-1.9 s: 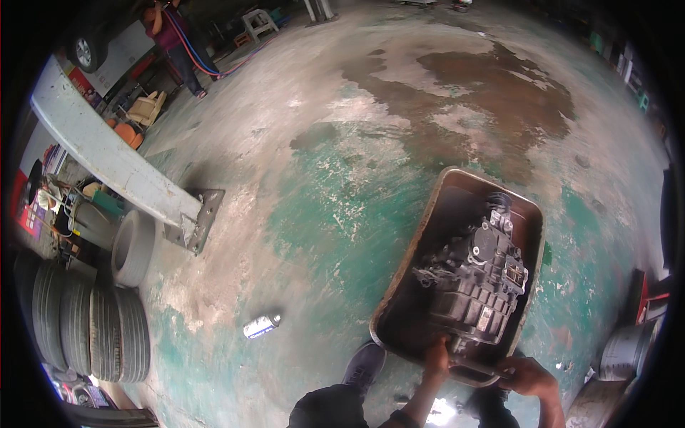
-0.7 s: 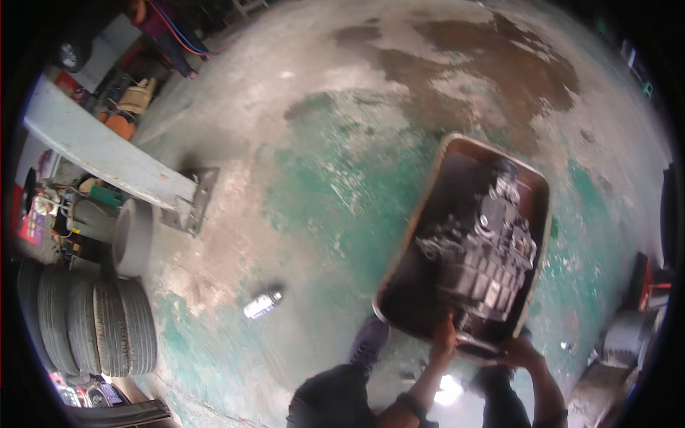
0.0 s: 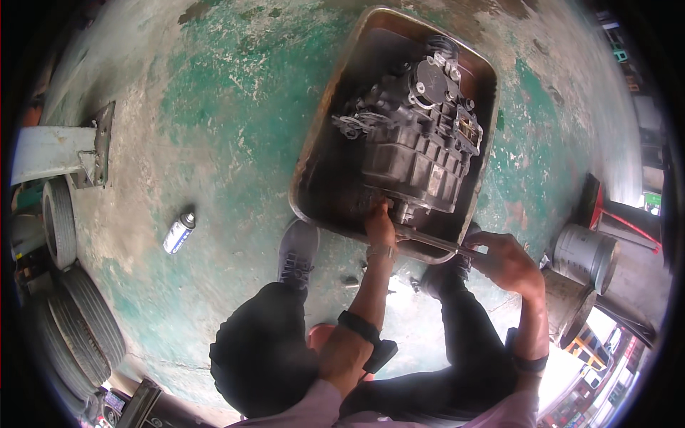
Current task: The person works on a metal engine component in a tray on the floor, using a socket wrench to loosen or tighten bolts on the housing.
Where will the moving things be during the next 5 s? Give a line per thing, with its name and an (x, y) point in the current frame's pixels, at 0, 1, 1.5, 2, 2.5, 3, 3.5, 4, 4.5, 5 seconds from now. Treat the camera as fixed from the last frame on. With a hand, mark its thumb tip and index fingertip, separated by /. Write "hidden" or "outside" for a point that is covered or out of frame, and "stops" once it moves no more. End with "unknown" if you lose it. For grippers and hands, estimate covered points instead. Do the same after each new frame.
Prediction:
long steel ratchet wrench with socket: (437, 243) (431, 248) (429, 247) (425, 238) (420, 242) (426, 246) (426, 237) (438, 245) (423, 233) (444, 250)
left hand: (383, 202)/(390, 199) (377, 197)/(388, 200) (377, 196)/(387, 200) (379, 199)/(383, 196) (374, 200)/(381, 197) (378, 199)/(384, 197) (380, 201)/(384, 198) (392, 202)/(387, 200) (376, 197)/(374, 192) (395, 198)/(401, 200)
right hand: (480, 264)/(471, 246) (456, 277)/(449, 251) (467, 270)/(457, 250) (448, 252)/(449, 242) (452, 268)/(450, 250) (462, 275)/(451, 250) (450, 251)/(450, 242) (480, 271)/(469, 246) (449, 247)/(448, 238) (478, 275)/(475, 253)

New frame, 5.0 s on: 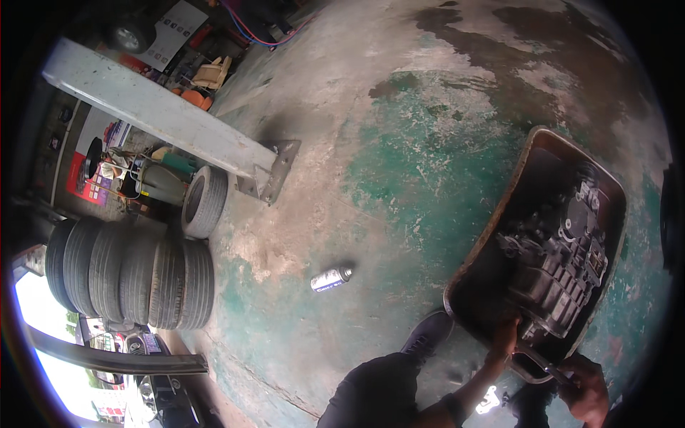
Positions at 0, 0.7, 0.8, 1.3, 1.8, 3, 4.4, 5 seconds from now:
long steel ratchet wrench with socket: (544, 364) (533, 359) (537, 359) (539, 357) (539, 350) (541, 348) (553, 347) (540, 354)
left hand: (519, 315)/(522, 318) (510, 314)/(510, 316) (514, 321)/(516, 323) (510, 316)/(514, 323) (517, 304)/(511, 305) (507, 323)/(504, 318) (515, 305)/(515, 307) (513, 305)/(515, 309)
right hand: (559, 390)/(564, 370) (542, 381)/(547, 372) (549, 379)/(553, 370) (564, 380)/(563, 367) (548, 367)/(551, 361) (547, 372)/(549, 367) (586, 356)/(586, 346) (550, 372)/(552, 374)

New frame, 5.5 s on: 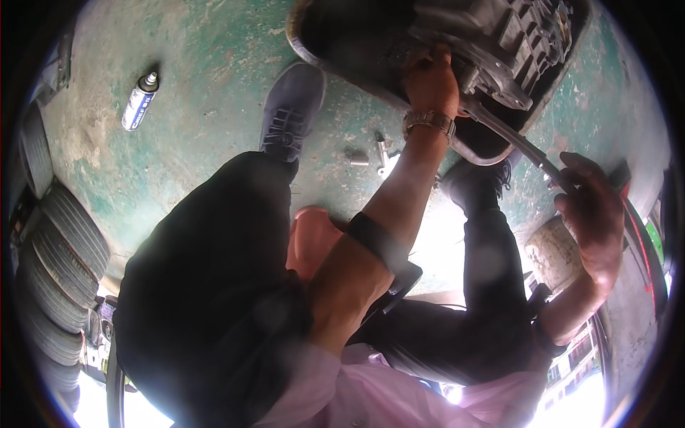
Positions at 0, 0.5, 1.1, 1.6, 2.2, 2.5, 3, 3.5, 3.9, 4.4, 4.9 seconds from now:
long steel ratchet wrench with socket: (516, 139) (510, 134) (517, 140) (509, 135) (493, 133) (517, 141) (480, 126) (511, 138) (500, 131) (485, 126) (513, 140)
right hand: (560, 199)/(561, 156) (530, 174)/(529, 158) (549, 189)/(548, 164) (539, 177)/(539, 159) (523, 170)/(523, 155) (566, 197)/(568, 164) (489, 150)/(496, 152) (550, 193)/(544, 163) (532, 170)/(532, 158) (496, 154)/(497, 148) (559, 193)/(555, 162)

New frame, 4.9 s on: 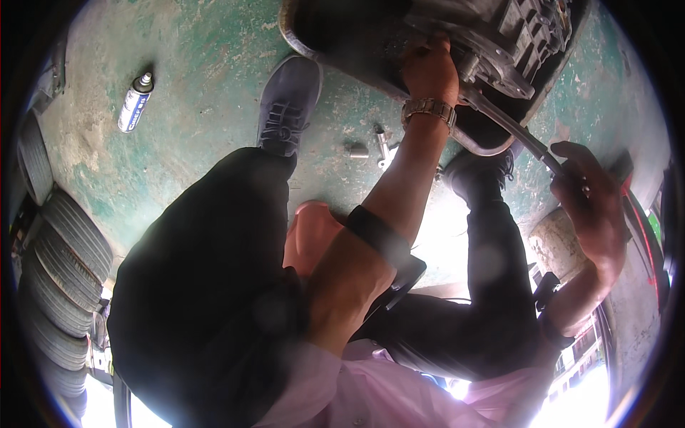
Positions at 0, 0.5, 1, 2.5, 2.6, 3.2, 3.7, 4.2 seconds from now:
long steel ratchet wrench with socket: (516, 131) (478, 115) (501, 123) (508, 125) (514, 126) (493, 120) (509, 127) (492, 119)
left hand: (438, 36)/(442, 46) (440, 41)/(428, 45) (442, 37)/(445, 47) (442, 37)/(441, 46) (450, 37)/(449, 45) (440, 37)/(438, 46) stops
right hand: (564, 185)/(559, 152) (489, 138)/(494, 135) (541, 173)/(536, 148) (544, 168)/(542, 147) (542, 165)/(540, 145) (505, 149)/(507, 136) (544, 169)/(545, 142) (502, 145)/(508, 136)

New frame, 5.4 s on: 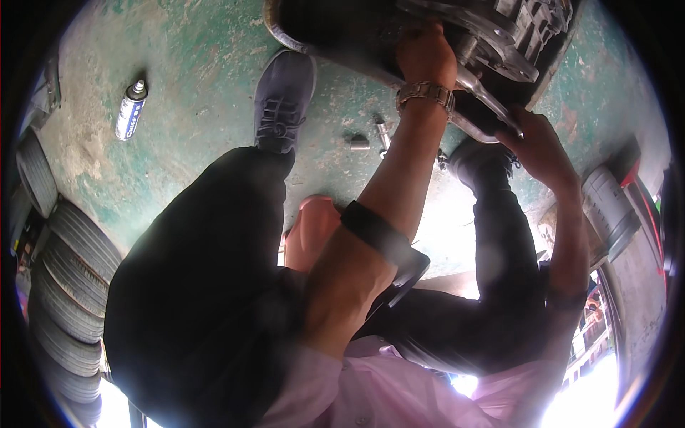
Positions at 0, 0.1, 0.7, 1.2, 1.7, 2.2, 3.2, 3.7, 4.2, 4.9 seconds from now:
long steel ratchet wrench with socket: (491, 104) (490, 103) (487, 101) (483, 101) (482, 100) (480, 99) (478, 98) (473, 99) stops
left hand: (432, 22)/(435, 30) (433, 24)/(438, 32) (430, 20)/(433, 31) (429, 19)/(431, 28) (431, 27)/(429, 31) (433, 24)/(429, 27) (419, 31)/(416, 36) unknown
right hand: (506, 133)/(508, 119) (503, 133)/(505, 120) (496, 126)/(499, 115) (493, 125)/(495, 114) (491, 124)/(495, 113) (489, 125)/(493, 116) (486, 124)/(493, 115) (485, 128)/(491, 119) (483, 129)/(488, 117) (481, 122)/(484, 114)

